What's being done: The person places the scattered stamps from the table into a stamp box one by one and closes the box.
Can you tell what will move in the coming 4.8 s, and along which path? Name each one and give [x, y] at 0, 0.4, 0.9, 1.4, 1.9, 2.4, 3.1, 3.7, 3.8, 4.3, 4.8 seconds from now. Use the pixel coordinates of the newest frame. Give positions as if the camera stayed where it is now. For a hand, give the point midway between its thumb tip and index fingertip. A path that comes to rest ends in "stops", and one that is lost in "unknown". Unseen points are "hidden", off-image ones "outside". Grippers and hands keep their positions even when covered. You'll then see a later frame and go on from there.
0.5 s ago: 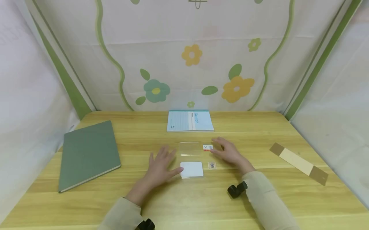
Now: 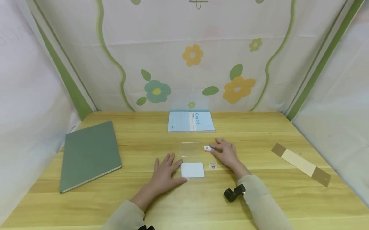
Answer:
white stamp with red stripe: [209, 148] [210, 150] [210, 151] [210, 150] [198, 156] [188, 168] stops
right hand: [211, 149] [211, 150] [211, 151] [210, 151] [199, 155] [190, 166] [199, 158] [213, 166] stops

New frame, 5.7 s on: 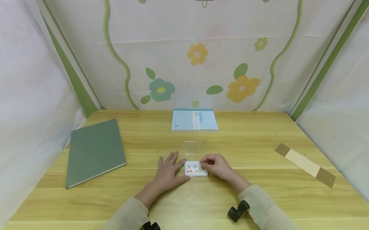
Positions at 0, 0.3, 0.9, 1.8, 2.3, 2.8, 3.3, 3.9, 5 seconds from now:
clear plastic box lid: [194, 148] [194, 148] [194, 148] [194, 148] [194, 148] [195, 153] [195, 162] [196, 167] [196, 168]
left hand: [188, 170] [188, 170] [184, 159] [186, 149] [186, 149] [186, 154] [186, 163] [187, 169] [187, 171]
right hand: [201, 166] [201, 166] [207, 155] [202, 148] [202, 149] [204, 153] [204, 163] [204, 169] unknown

